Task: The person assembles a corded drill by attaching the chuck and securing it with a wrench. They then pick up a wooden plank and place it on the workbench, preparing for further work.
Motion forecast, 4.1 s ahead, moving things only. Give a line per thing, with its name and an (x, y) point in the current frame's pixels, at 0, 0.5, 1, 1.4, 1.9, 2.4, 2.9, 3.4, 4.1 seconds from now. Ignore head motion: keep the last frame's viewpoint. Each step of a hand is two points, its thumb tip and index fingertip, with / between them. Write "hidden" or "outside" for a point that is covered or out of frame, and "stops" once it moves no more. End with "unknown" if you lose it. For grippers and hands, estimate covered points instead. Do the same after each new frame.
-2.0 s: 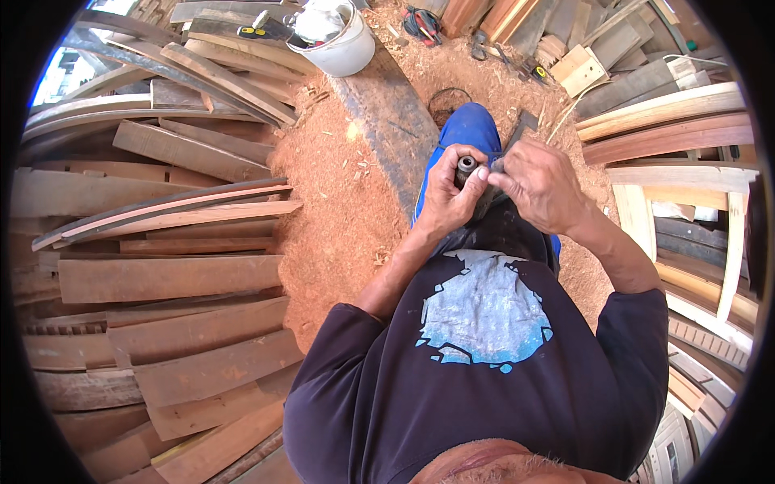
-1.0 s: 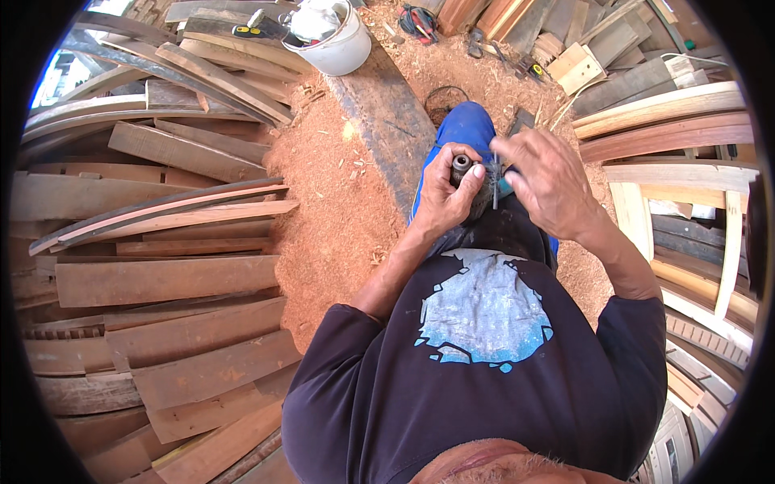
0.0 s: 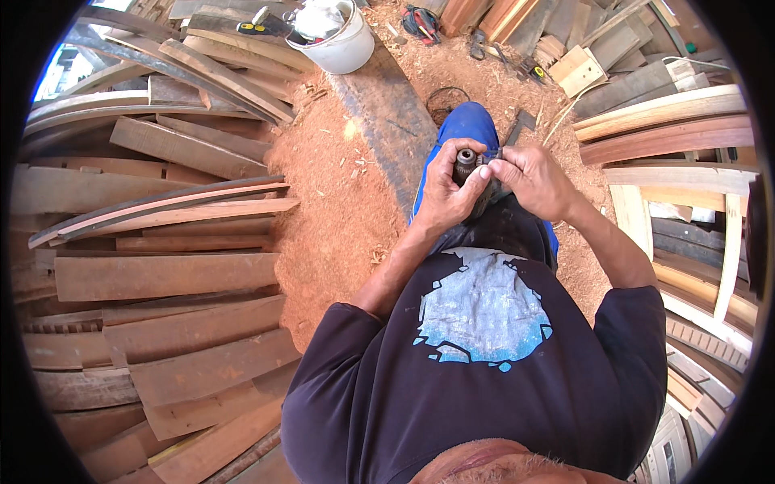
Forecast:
metal T-handle chuck key: (494, 157) (499, 173) (496, 165) (499, 162) (503, 177) (500, 167) (498, 164) (501, 173) (496, 157)
right hand: (493, 170)/(500, 177) (501, 177)/(501, 156) (508, 164)/(510, 146) (493, 166)/(503, 184) (501, 157)/(509, 176) (511, 173)/(510, 157) (508, 162)/(515, 156) (503, 164)/(505, 168) (510, 166)/(509, 152)

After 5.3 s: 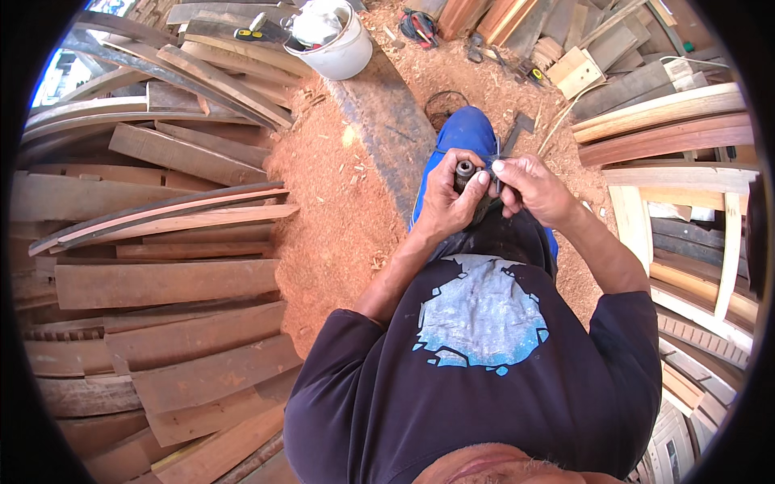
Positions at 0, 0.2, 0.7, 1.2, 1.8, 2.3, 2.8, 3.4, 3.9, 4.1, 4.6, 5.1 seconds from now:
teal corded drill: (481, 200) (479, 198) (478, 200) (481, 198) (473, 195) (465, 204) stops
dark drill bit: (397, 132) (397, 132) (397, 132) (397, 132) (397, 132) (397, 129) (396, 126) (416, 135) (416, 131) (412, 131) (441, 148) (448, 153)
left hand: (485, 174)/(477, 166) (480, 173)/(473, 167) (483, 173)/(477, 166) (483, 172)/(477, 167) (457, 173)/(450, 134) (395, 138)/(402, 126) (398, 132)/(397, 131) (416, 143)/(414, 140) (417, 147)/(408, 137) (419, 148)/(410, 135) (448, 164)/(444, 160) (452, 168)/(447, 165)
right hand: (494, 168)/(495, 193) (504, 174)/(501, 156) (490, 169)/(490, 195) (507, 183)/(497, 157) (493, 166)/(474, 173) (484, 175)/(463, 180) (481, 173)/(462, 178) (481, 179)/(461, 183) (482, 179)/(463, 184) (481, 179)/(464, 182) (480, 178)/(464, 182) (476, 173)/(461, 174)

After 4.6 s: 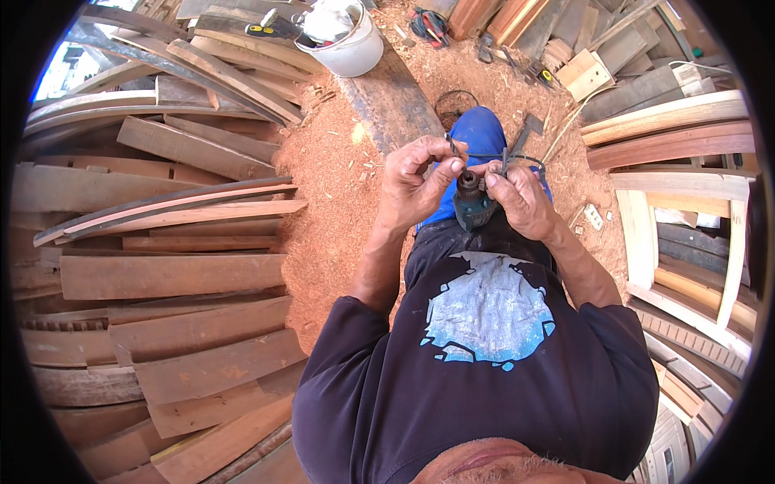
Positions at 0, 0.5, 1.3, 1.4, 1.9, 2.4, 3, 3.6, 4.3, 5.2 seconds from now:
metal T-handle chuck key: (504, 166) (499, 163) (487, 174) (486, 170) (488, 169) (486, 169) (488, 168) (484, 168) (486, 159) (483, 168)
dark drill bit: (453, 146) (460, 152) (449, 145) (446, 143) (448, 142) (441, 136) (430, 126) (438, 132) (442, 138) (437, 143)
left hand: (459, 162)/(456, 158) (463, 166)/(458, 163) (452, 158)/(450, 155) (450, 157)/(449, 155) (452, 155)/(451, 152) (448, 150)/(448, 143) (441, 138)/(436, 146) (444, 144)/(443, 147) (448, 150)/(451, 149) (445, 157)/(444, 153)
right hand: (490, 177)/(474, 180) (486, 172)/(471, 173) (495, 182)/(491, 174) (483, 188)/(482, 193) (505, 186)/(486, 161) (501, 188)/(483, 162) (499, 186)/(483, 159) (498, 181)/(483, 158) (485, 168)/(491, 163) (477, 175)/(496, 192)

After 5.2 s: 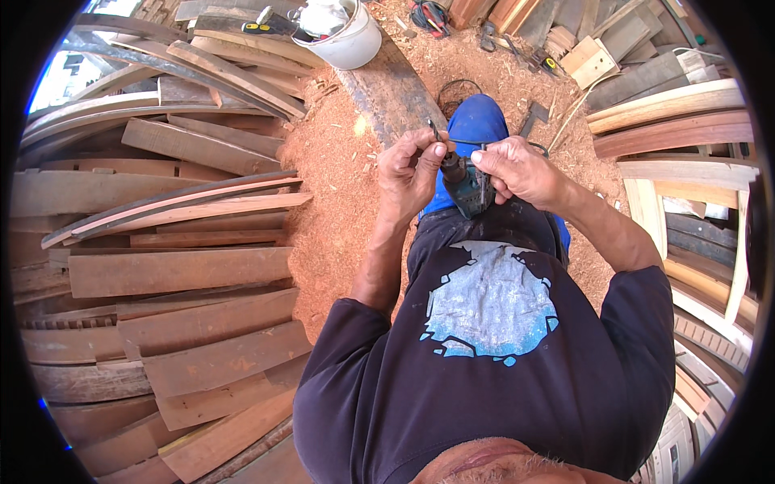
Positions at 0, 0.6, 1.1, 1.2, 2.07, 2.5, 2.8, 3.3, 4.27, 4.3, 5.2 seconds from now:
left hand: (442, 145)/(441, 140) (444, 144)/(444, 139) (440, 141)/(442, 137) (441, 141)/(444, 138) (442, 144)/(442, 138) (444, 147)/(442, 139) (443, 142)/(445, 138) (441, 143)/(444, 139) (445, 151)/(447, 144) (445, 149)/(448, 143) (436, 184)/(436, 172)
right hand: (474, 162)/(495, 179) (495, 169)/(488, 152) (482, 169)/(485, 134) (489, 175)/(483, 139) (490, 170)/(482, 147) (478, 148)/(486, 157) (490, 158)/(475, 137) (478, 160)/(481, 162) (475, 162)/(483, 170) (477, 162)/(486, 162) (421, 160)/(408, 149)

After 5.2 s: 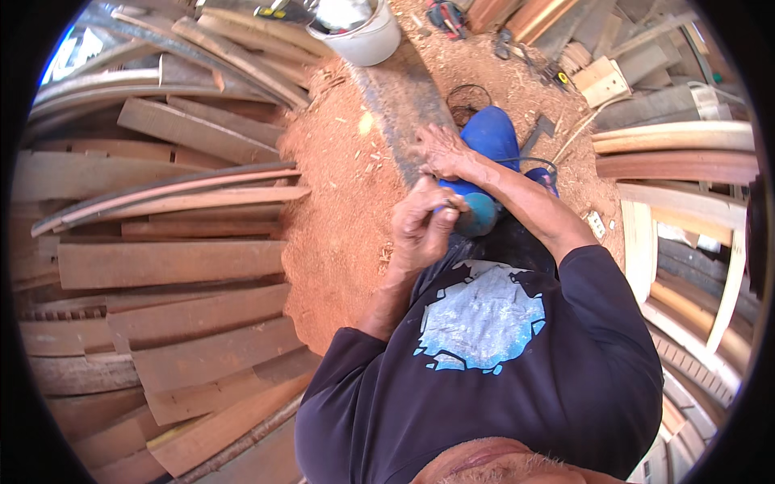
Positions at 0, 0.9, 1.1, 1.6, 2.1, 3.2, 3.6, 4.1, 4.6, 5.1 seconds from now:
teal corded drill: (472, 215) (464, 195) (471, 198) (478, 201) stops
metal T-handle chuck key: hidden (473, 119) (490, 135) (508, 156) (507, 162) (490, 163) (485, 162) (490, 157) stops
dark drill bit: hidden (421, 129) (429, 122) (439, 121) (447, 118) (452, 124) (457, 125) (461, 120) (455, 121) (452, 122)
left hand: (450, 207)/(454, 197) (422, 142)/(430, 136) (427, 133)/(440, 135) (440, 138)/(451, 141) (450, 153)/(465, 131) (456, 162)/(458, 136) (464, 163)/(465, 138) (465, 155)/(467, 136) (455, 143)/(463, 138) (454, 145)/(460, 139)
right hand: (428, 168)/(416, 155) (478, 118)/(471, 115) (502, 140)/(491, 133) (515, 158)/(507, 151) (507, 168)/(505, 161) (489, 171)/(489, 155) (497, 170)/(489, 152) (497, 168)/(489, 137) (491, 164)/(487, 144) (490, 167)/(491, 130)

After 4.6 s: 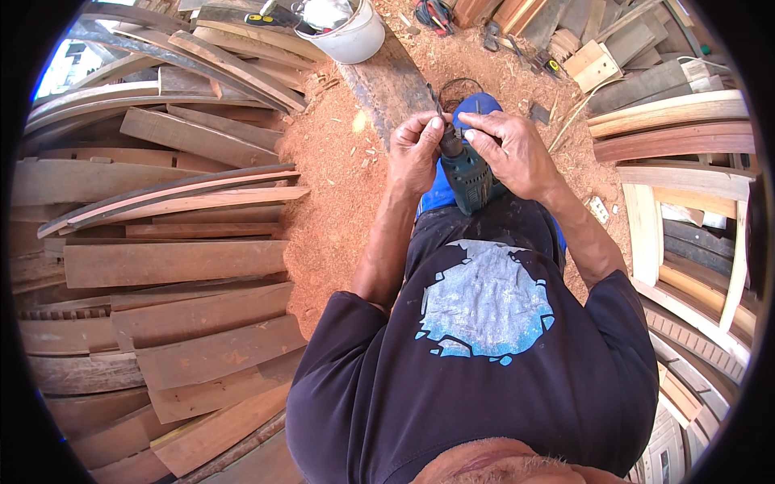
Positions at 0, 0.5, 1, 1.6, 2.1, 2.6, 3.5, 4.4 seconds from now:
metal T-handle chuck key: (472, 128) (472, 131) (468, 132) (465, 134) (455, 133) (451, 134) (465, 134) (473, 138)
dark drill bit: (435, 100) (431, 102) (430, 101) (426, 101) (421, 103) (419, 103) (434, 104) (439, 108)
right hand: (472, 136)/(467, 119) (471, 138)/(468, 103) (470, 143)/(466, 124) (464, 141)/(465, 126) (454, 138)/(451, 130) (466, 142)/(447, 119) (471, 138)/(474, 125) (477, 148)/(479, 133)

